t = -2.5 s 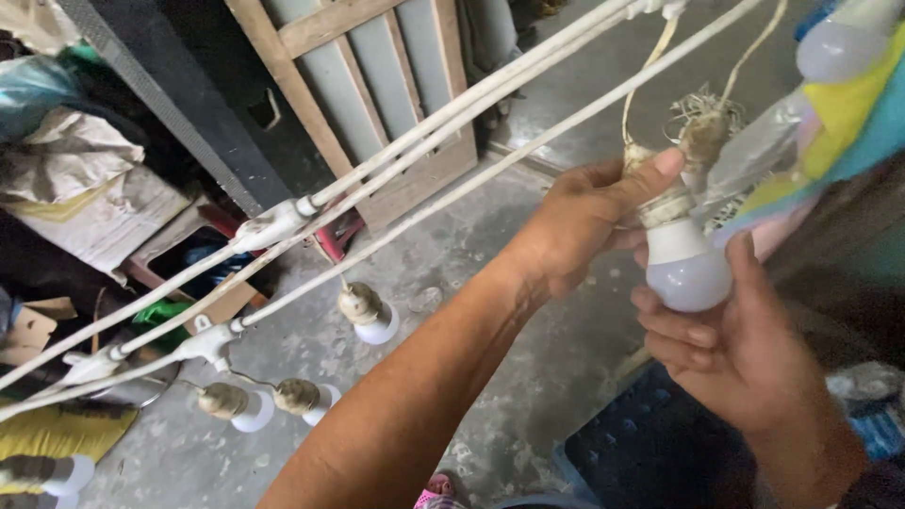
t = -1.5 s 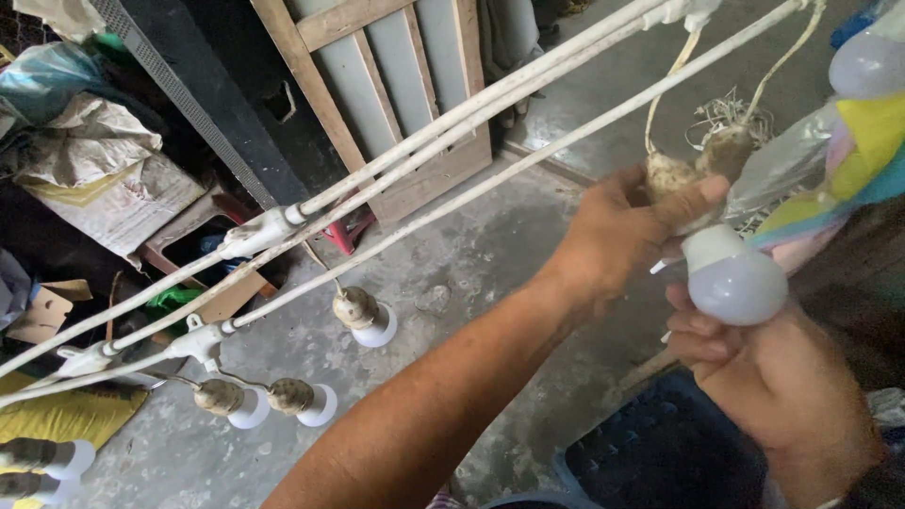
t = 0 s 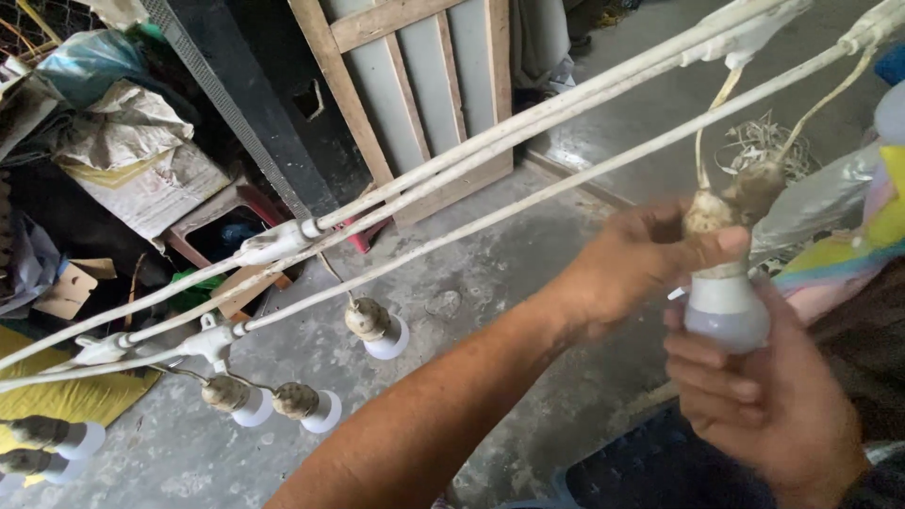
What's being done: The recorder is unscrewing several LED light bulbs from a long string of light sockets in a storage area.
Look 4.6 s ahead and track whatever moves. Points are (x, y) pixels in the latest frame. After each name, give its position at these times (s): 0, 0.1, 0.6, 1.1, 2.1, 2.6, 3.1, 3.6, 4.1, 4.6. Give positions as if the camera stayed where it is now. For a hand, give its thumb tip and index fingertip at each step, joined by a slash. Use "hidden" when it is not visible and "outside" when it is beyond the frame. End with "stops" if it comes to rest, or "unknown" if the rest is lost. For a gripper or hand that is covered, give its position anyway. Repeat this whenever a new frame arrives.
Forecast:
small white LED bulb: (725, 311) (712, 307) (685, 309) (691, 284) (691, 284) (691, 284) hidden hidden hidden hidden
small white LED bulb: (892, 113) (892, 113) (892, 113) (892, 113) outside outside outside (824, 333) (579, 433) outside
dirty beige light socket: (714, 233) (701, 232) (681, 243) (650, 218) hidden hidden hidden hidden hidden hidden
left hand: (734, 239)/(723, 228) (728, 242)/(714, 228) (694, 269)/(717, 232) (662, 239)/(598, 211) unknown
right hand: (763, 275)/(670, 309) (744, 269)/(650, 291) (707, 297)/(655, 327) outside/(835, 167) outside outside outside (846, 331)/(802, 307) (612, 416)/(567, 392) outside/(412, 492)

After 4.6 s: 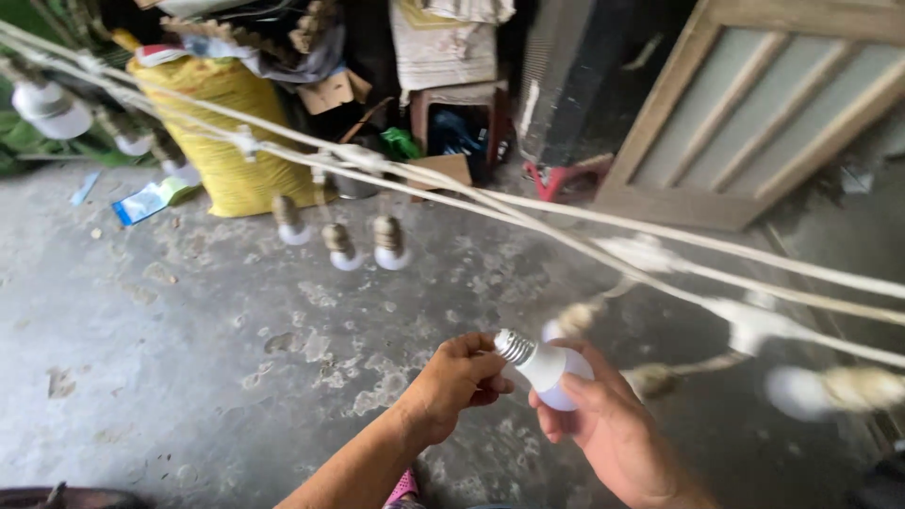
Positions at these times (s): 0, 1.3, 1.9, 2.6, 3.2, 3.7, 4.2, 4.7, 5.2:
small white LED bulb: (552, 370) (62, 267) outside outside outside outside outside outside outside
left hand: (499, 359)/(506, 351) (15, 267)/(54, 265) outside outside outside outside outside outside outside
right hand: (573, 383)/(541, 355) (96, 243)/(89, 280) outside outside outside outside outside outside outside

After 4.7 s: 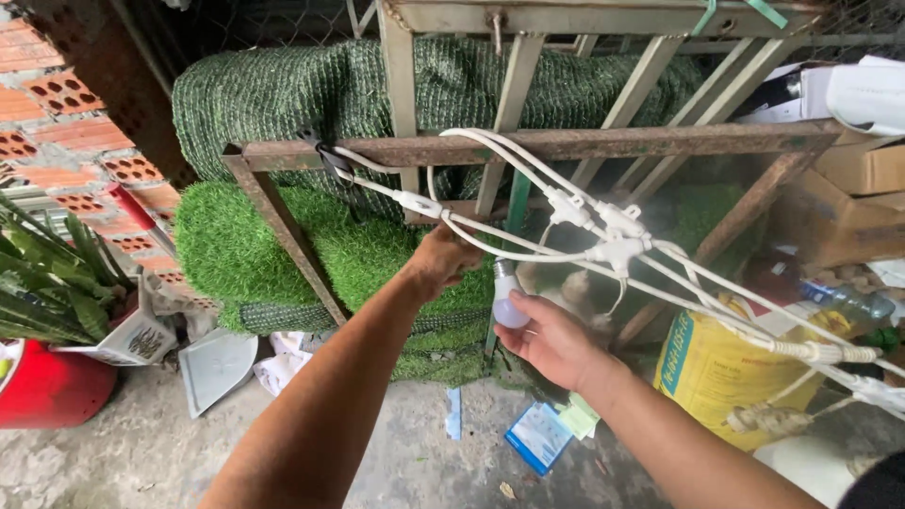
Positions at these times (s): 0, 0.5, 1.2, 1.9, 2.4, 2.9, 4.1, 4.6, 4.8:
small white LED bulb: (509, 300) (511, 298) (522, 281) (511, 288) (518, 283) (516, 284) (513, 281) (506, 290) (506, 291)
left hand: (479, 248)/(476, 231) (475, 238)/(485, 248) (477, 238)/(487, 245) (468, 231)/(480, 243) (470, 223)/(489, 239) (475, 227)/(486, 241) (465, 226)/(483, 239) (471, 232)/(483, 242) (469, 234)/(484, 240)
right hand: (518, 297)/(509, 301) (490, 306)/(504, 297) (491, 291)/(529, 258) (526, 266)/(493, 302) (535, 261)/(494, 302) (530, 258)/(492, 296) (519, 257)/(494, 280) (514, 261)/(488, 285) (517, 264)/(483, 289)

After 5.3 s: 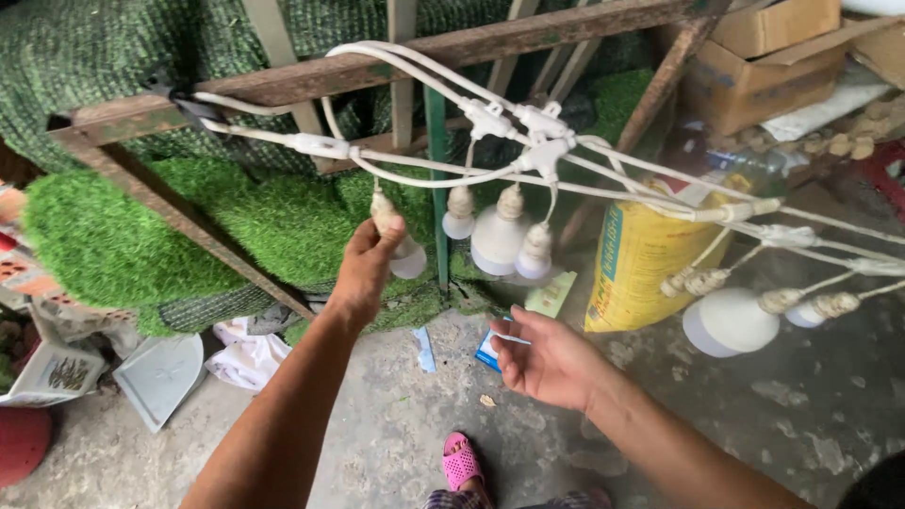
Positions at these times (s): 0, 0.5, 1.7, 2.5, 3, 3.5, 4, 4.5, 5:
small white LED bulb: (406, 257) (400, 221) stops
small white LED bulb: (458, 223) (458, 223) (458, 223) (485, 284) (523, 300) (535, 291) (544, 289) (563, 306) (727, 402)
small white LED bulb: (533, 263) (533, 263) (662, 319) (581, 239) (581, 239) hidden hidden hidden hidden
dirty beige light socket: (386, 219) (385, 197) stops
dirty beige light socket: (460, 199) (460, 199) (460, 199) (481, 242) (503, 247) (505, 248) (514, 245) (474, 240) hidden
left hand: (398, 221)/(403, 217) (432, 246)/(429, 250) (624, 280)/(613, 278) (489, 213)/(478, 212) (510, 231)/(524, 232) (509, 231)/(521, 230) (521, 223)/(530, 224) (497, 232)/(494, 235) (511, 266)/(506, 266)
right hand: (517, 311)/(499, 329) (681, 384)/(660, 392) (669, 321)/(620, 342) (598, 259)/(560, 272) (540, 260)/(503, 283) (551, 271)/(535, 276) (564, 276)/(561, 265) (568, 312)/(595, 278) (781, 414)/(765, 393)

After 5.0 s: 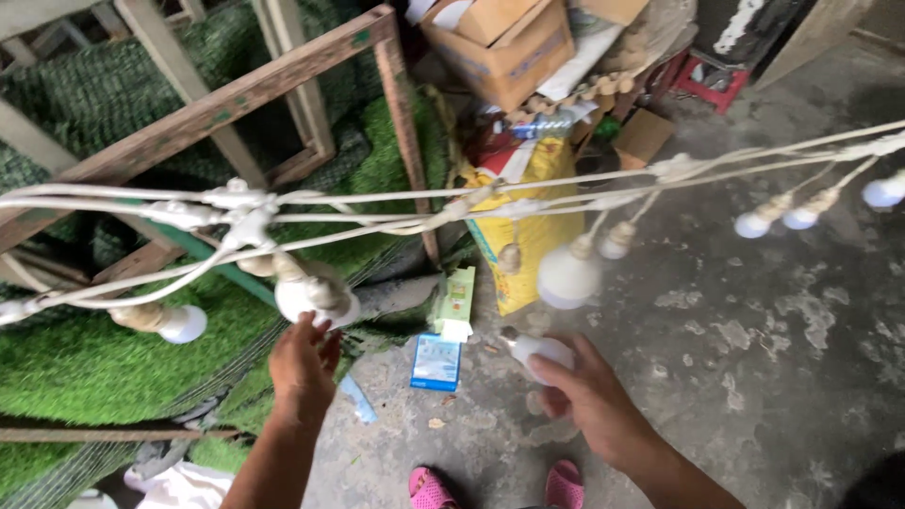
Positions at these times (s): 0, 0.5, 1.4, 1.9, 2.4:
small white LED bulb: (542, 355) outside outside outside outside
left hand: (305, 316)/(311, 313) (881, 366)/(837, 333) outside outside outside
right hand: (537, 365)/(537, 345) outside/(872, 385) outside outside outside

